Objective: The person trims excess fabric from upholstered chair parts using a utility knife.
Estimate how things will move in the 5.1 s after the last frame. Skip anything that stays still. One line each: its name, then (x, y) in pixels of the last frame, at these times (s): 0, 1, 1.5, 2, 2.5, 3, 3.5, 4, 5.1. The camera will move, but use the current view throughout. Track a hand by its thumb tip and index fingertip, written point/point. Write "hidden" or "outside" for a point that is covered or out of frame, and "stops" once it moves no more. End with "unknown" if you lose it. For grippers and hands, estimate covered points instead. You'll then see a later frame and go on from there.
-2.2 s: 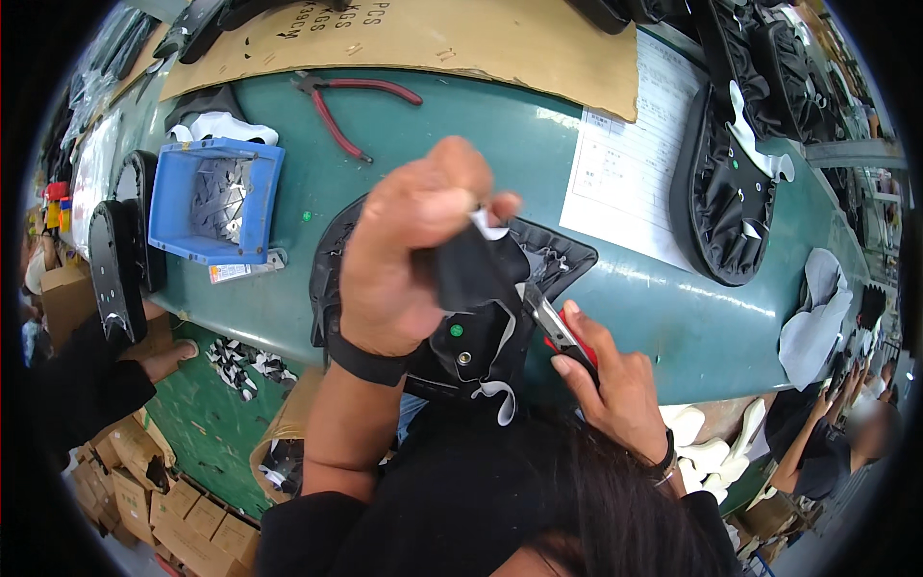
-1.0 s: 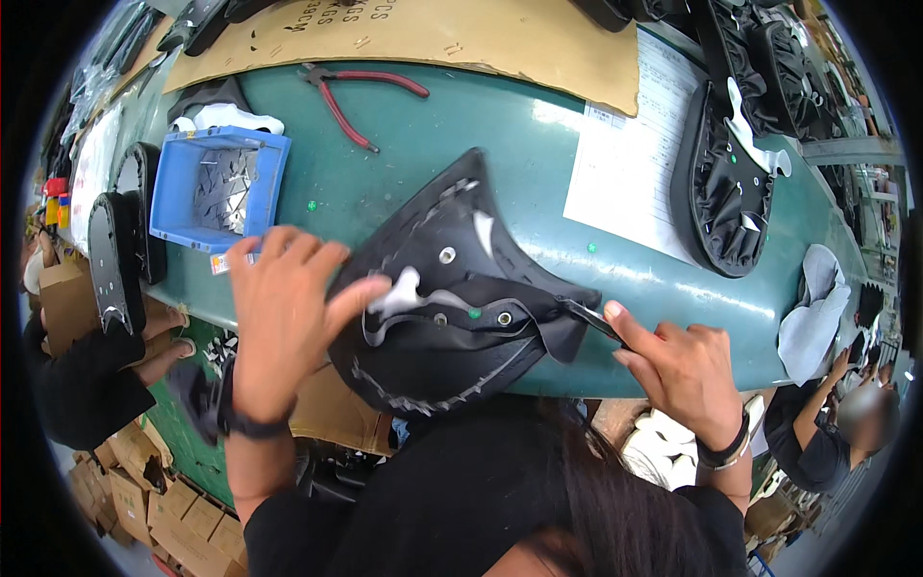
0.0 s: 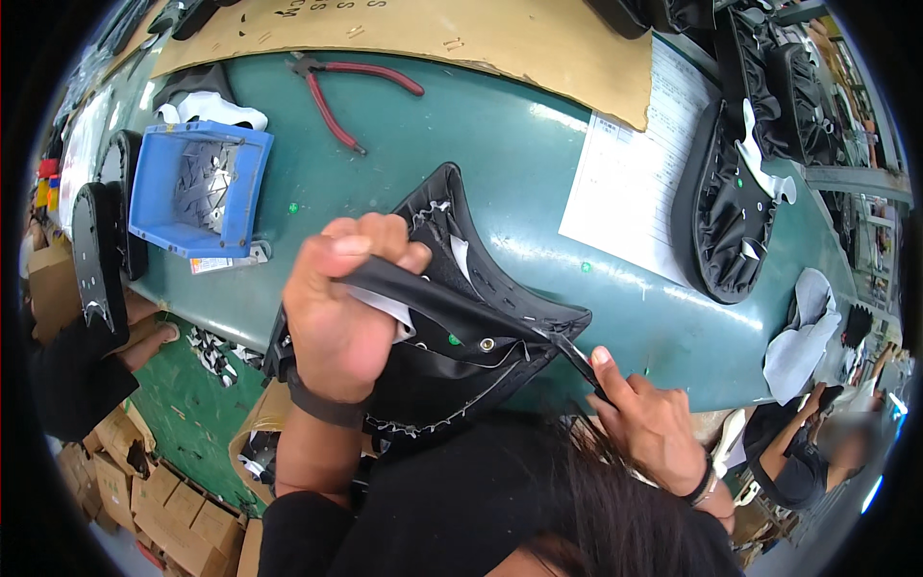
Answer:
red utility knife: (588, 371) (575, 297) (513, 363) (581, 320) (648, 247) (622, 252) (630, 310) (587, 319) (618, 359)
black upholstered chair pad: (454, 320) (429, 342) (372, 372) (372, 372) (286, 13) outside outside outside hidden
black upholstered chair pad: hidden outside outside outside outside outside (497, 347) (487, 348) (509, 348)
black and white fabric strip: (411, 296) (417, 341) (209, 403) (251, 443) hidden hidden hidden hidden hidden
left hand: (347, 241)/(339, 285) (473, 288)/(428, 305) (127, 430)/(163, 407) (193, 442)/(186, 437) (163, 105)/(231, 61) outside (473, 297)/(456, 236) (520, 384)/(539, 348) (552, 372)/(521, 379)
right hand: (599, 398)/(590, 347) (564, 330)/(588, 261) (518, 387)/(519, 327) (543, 355)/(570, 318) (616, 259)/(640, 206) (607, 259)/(625, 219) (610, 331)/(626, 288) (603, 345)/(580, 298) (632, 389)/(615, 344)

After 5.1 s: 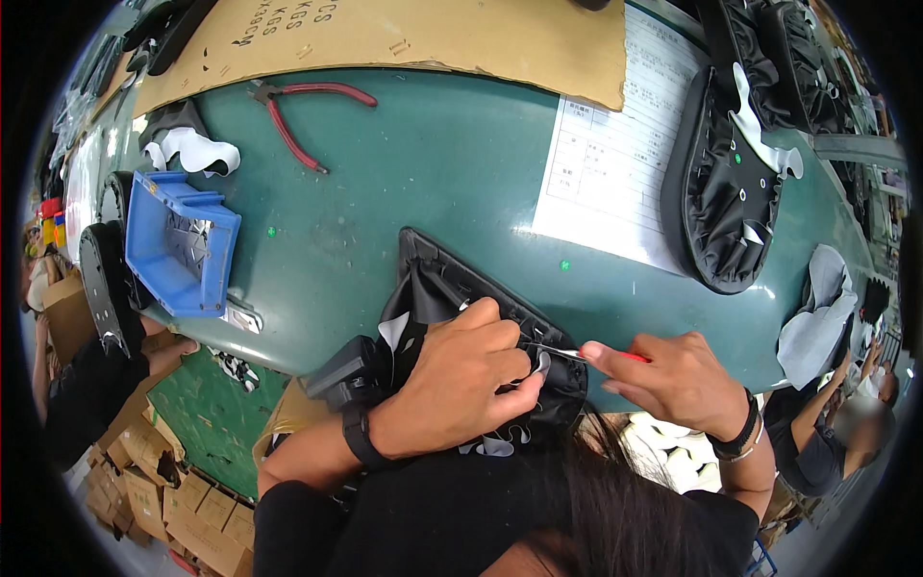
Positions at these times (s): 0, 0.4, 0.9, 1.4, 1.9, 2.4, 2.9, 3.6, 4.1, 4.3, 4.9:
red utility knife: (606, 356) (595, 405) (592, 408) (589, 399) (568, 323) (582, 339) (567, 339) (580, 300) (603, 297) (544, 272) (571, 343)
black upholstered chair pad: (483, 353) (500, 360) (452, 363) (443, 352) (393, 351) (388, 357) (389, 363) (398, 359) (433, 329) (421, 318) (422, 322)
black and white fabric strip: hidden (495, 382) (521, 375) (512, 392) (499, 351) (483, 304) (424, 269) (413, 259) (480, 277) (468, 277) (507, 381)
left hand: (531, 374)/(497, 384) (432, 403)/(395, 407) (520, 398)/(482, 403) (490, 416)/(438, 409) (490, 305)/(452, 310) (484, 277)/(463, 281) (432, 215)/(407, 231) (415, 232)/(392, 242) (512, 287)/(469, 281) (492, 271)/(448, 282) (517, 339)/(484, 340)
right hand: (623, 387)/(600, 342) (609, 437)/(600, 399) (597, 433)/(596, 386) (603, 434)/(593, 380) (586, 366)/(569, 310) (583, 376)/(591, 317) (563, 366)/(573, 311) (581, 331)/(589, 269) (599, 329)/(606, 267) (573, 332)/(553, 270) (587, 380)/(573, 331)

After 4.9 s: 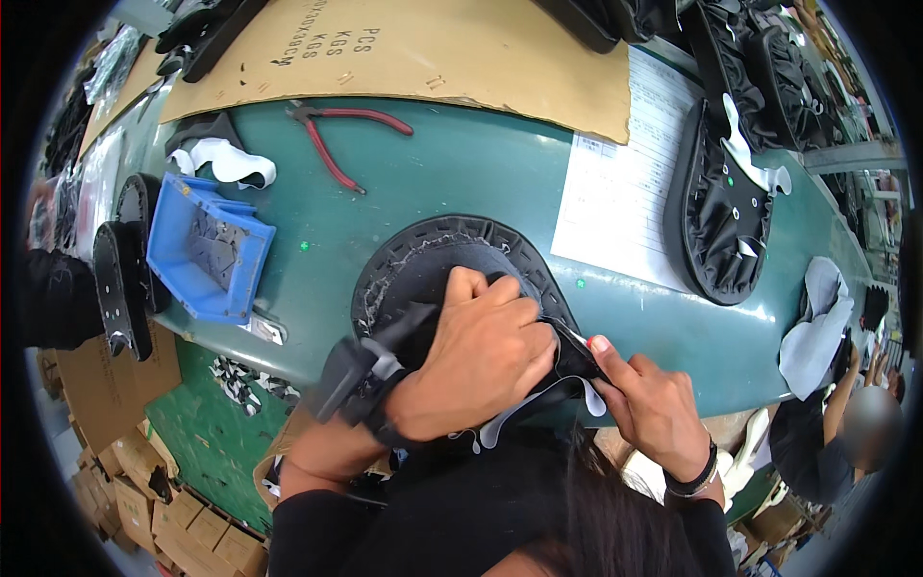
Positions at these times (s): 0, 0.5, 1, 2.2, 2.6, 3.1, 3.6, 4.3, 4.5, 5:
red utility knife: (588, 355) (609, 365) (602, 390) (575, 382) (574, 424) (580, 355) (596, 372) (569, 405) (577, 381) (582, 408)
black upholstered chair pad: (469, 320) (461, 320) (466, 322) (452, 317) (449, 308) (447, 386) (462, 382) (451, 373) (454, 373) (463, 374)
black and white fabric strip: (534, 387) (573, 373) (520, 347) (501, 358) (478, 339) (477, 375) (414, 261) (485, 287) (450, 299) (327, 337)
left hand: (543, 348)/(513, 349) (558, 363)/(538, 349) (554, 306)/(533, 315) (529, 366)/(490, 357) (495, 291)/(451, 308) (482, 304)/(459, 340) (523, 325)/(490, 300) (535, 379)/(494, 396) unknown
right hand: (603, 390)/(592, 343) (627, 401)/(617, 352) (602, 421)/(610, 370) (571, 408)/(564, 353) (577, 458)/(581, 405) (602, 387)/(581, 340) (590, 402)/(601, 342) (564, 426)/(581, 378) (568, 410)/(593, 353) (556, 433)/(589, 379)

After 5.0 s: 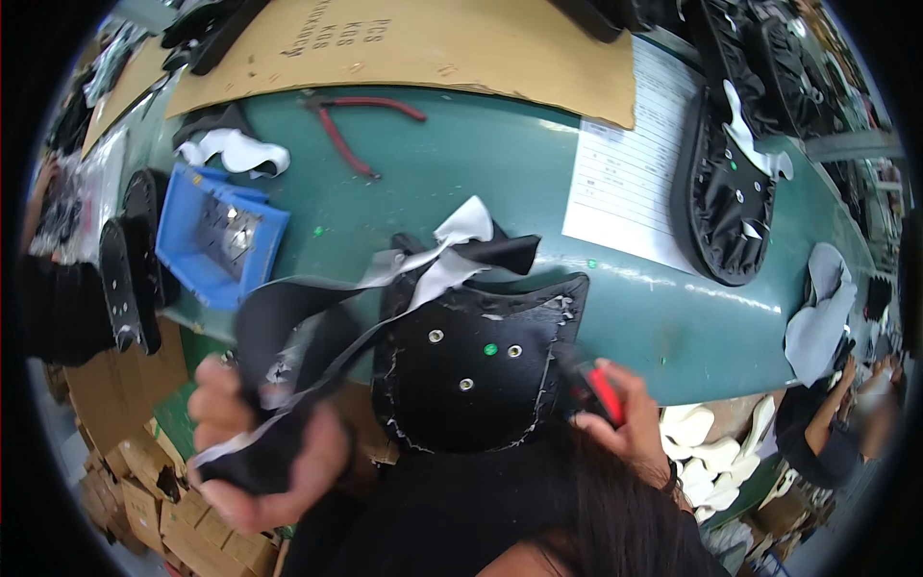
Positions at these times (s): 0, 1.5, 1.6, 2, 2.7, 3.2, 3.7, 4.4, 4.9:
red utility knife: (596, 392) (580, 330) (575, 331) (504, 321) (220, 319) (383, 371) (411, 385) (331, 358) (349, 287)
black upholstered chair pad: (476, 361) (101, 249) (99, 246) (99, 239) stops
red-handled pliers: (352, 123) (352, 123) (352, 123) (352, 123) (346, 105) (490, 292) (482, 351) (286, 251) (398, 134)
black and white fabric strip: (339, 325) (353, 309) (353, 309) (362, 302) hidden hidden hidden hidden hidden
left hand: (303, 408)/(250, 394) (109, 270)/(122, 262) (110, 258)/(126, 256) (347, 344)/(309, 333) (210, 307)/(209, 285) (373, 375)/(397, 349) (415, 396)/(429, 384) (326, 353)/(340, 335) (313, 288)/(336, 224)
right hand: (570, 419)/(602, 363) (551, 350)/(559, 325) (551, 347)/(559, 320) (487, 353)/(497, 310) (357, 146)/(373, 98) (485, 324)/(500, 308) (486, 384)/(506, 366) (313, 289)/(322, 260) (385, 296)/(377, 226)

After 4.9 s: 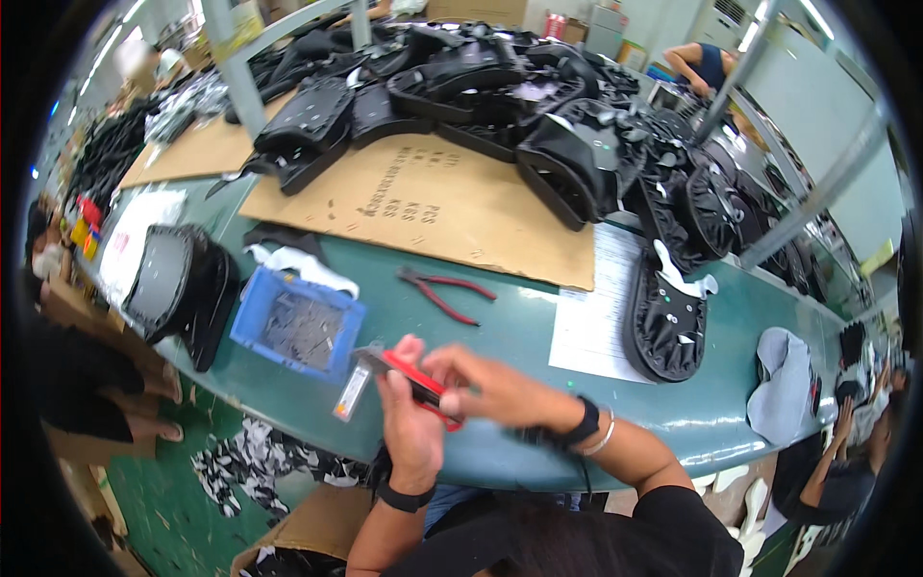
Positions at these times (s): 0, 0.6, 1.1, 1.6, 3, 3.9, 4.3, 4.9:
red utility knife: (414, 381) (695, 364) (575, 414) (577, 423) (600, 462) (589, 473) (574, 393) (567, 428)
black upholstered chair pad: (666, 317) (645, 349) (524, 452) (521, 455) (513, 436) (515, 432) (498, 418) (493, 410)
black and white fabric strip: hidden hidden hidden hidden hidden (530, 415) (530, 390) (531, 411)
left hand: (396, 373)/(406, 342) (614, 351)/(615, 317) (523, 475)/(540, 447) (525, 471)/(533, 440) (548, 441)/(529, 438) (533, 383)/(515, 391) (533, 385)/(517, 381) (535, 414)/(522, 408)
right hand: (440, 387)/(435, 346) (681, 373)/(685, 362) (577, 437)/(569, 405) (596, 439)/(568, 408) (608, 486)/(601, 443) (587, 492)/(596, 450) (585, 414)/(575, 374) (580, 458)/(575, 413)

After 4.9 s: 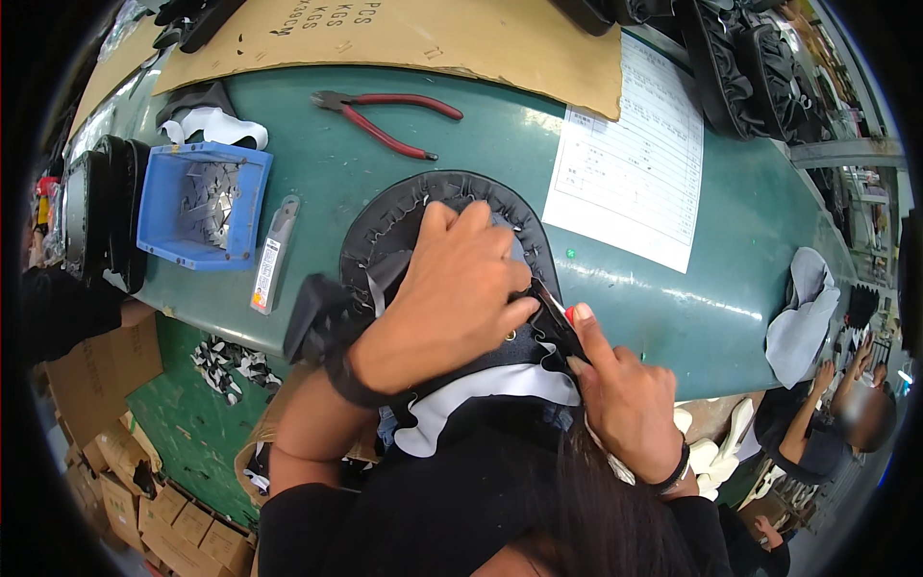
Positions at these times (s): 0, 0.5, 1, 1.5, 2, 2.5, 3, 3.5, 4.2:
red utility knife: (564, 326) (592, 348) (585, 335) (578, 332) (572, 306) (595, 361) (579, 352) (582, 332) (608, 371)
black upholstered chair pad: (454, 296) (439, 294) (432, 289) (446, 304) (437, 314) (425, 308) (427, 334) (449, 351) (463, 349)
black and white fabric strip: (512, 300) (537, 344) (508, 290) (510, 262) (486, 321) (437, 300) (483, 340) (430, 341) (360, 375)
left hand: (518, 304)/(498, 295) (550, 316)/(526, 318) (556, 283)/(534, 281) (530, 194)/(505, 220) (532, 273)/(503, 272) (428, 245)/(390, 247) (496, 352)/(458, 347) (470, 293)/(442, 297) (190, 481)/(210, 476)
right hand: (575, 371)/(578, 309) (604, 385)/(601, 326) (594, 371)/(603, 312) (571, 361)/(593, 302) (572, 328)/(576, 278) (605, 386)/(585, 339) (609, 379)/(581, 331) (600, 369)/(587, 313) (590, 392)/(608, 354)

